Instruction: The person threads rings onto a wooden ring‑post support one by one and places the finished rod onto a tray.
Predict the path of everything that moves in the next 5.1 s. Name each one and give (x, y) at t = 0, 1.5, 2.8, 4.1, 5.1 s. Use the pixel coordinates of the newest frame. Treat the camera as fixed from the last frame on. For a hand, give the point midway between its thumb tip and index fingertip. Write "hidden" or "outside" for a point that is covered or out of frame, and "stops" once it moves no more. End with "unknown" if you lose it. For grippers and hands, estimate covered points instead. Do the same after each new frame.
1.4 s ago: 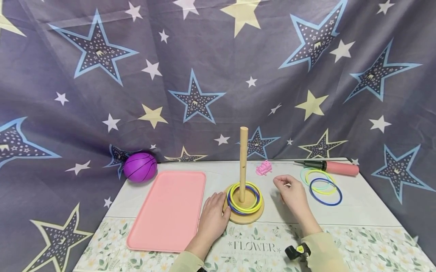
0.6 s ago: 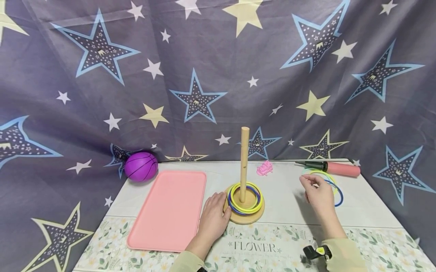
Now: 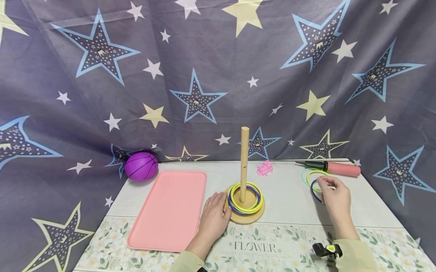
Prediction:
dark blue plastic ring: (325, 191) (326, 192) (325, 193) (322, 193) (312, 182)
right hand: (314, 177) (333, 188) (336, 192) (331, 189) (320, 176)

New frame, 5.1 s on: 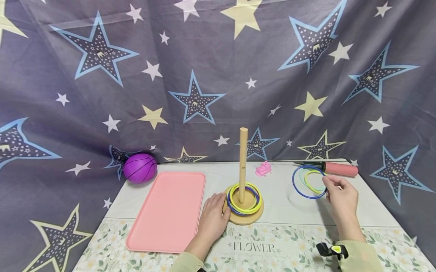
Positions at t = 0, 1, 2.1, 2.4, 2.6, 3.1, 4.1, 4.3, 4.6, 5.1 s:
dark blue plastic ring: (310, 182) (291, 167) (268, 152) (261, 148) (257, 147) (249, 145) (246, 157) (246, 163) (248, 170) (249, 181)
right hand: (318, 176) (300, 157) (278, 139) (271, 135) (267, 134) (259, 133) (255, 147) (256, 153) (256, 160) (255, 171)

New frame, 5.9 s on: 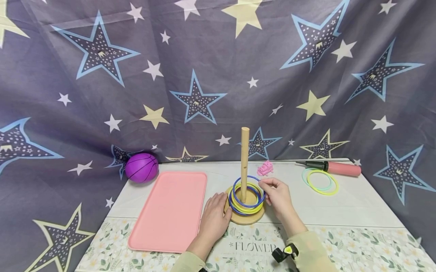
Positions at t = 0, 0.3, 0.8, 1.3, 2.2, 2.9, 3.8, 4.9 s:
right hand: (254, 182) (253, 184) (253, 186) (253, 186) (279, 177) (307, 176) (330, 180) (330, 184)

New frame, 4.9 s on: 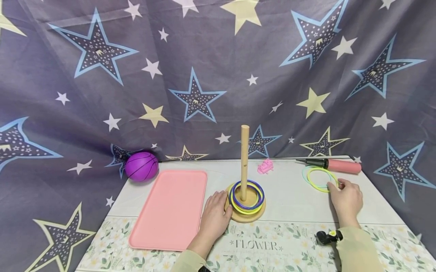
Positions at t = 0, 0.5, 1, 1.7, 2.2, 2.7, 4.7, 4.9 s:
yellow plastic ring: (322, 180) (322, 180) (320, 180) (316, 188) (316, 192) (321, 188) (296, 155) (289, 152)
right hand: (330, 182) (329, 183) (329, 184) (326, 187) (326, 188) (331, 185) (303, 150) (298, 147)

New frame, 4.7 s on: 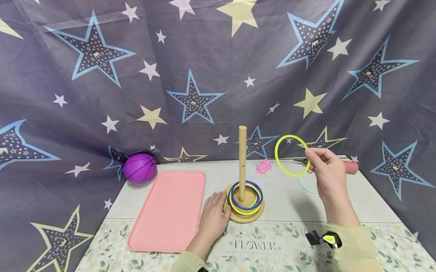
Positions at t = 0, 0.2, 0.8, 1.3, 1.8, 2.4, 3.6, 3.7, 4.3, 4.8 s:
yellow plastic ring: (293, 156) (287, 153) (269, 148) (255, 147) (247, 142) (245, 146) (246, 173) (246, 174) (247, 184) (246, 192)
right hand: (301, 150) (296, 147) (279, 141) (265, 139) (258, 135) (254, 140) (254, 166) (254, 168) (254, 177) (252, 181)

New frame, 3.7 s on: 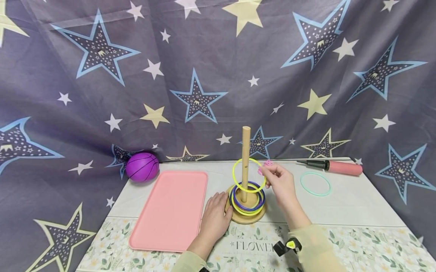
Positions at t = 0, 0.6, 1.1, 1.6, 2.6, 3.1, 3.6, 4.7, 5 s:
yellow plastic ring: (249, 175) (250, 185) (249, 193) (249, 194) stops
right hand: (257, 168) (257, 178) (255, 182) (255, 184) (264, 182) (291, 178) (318, 181) (331, 183) (329, 184)

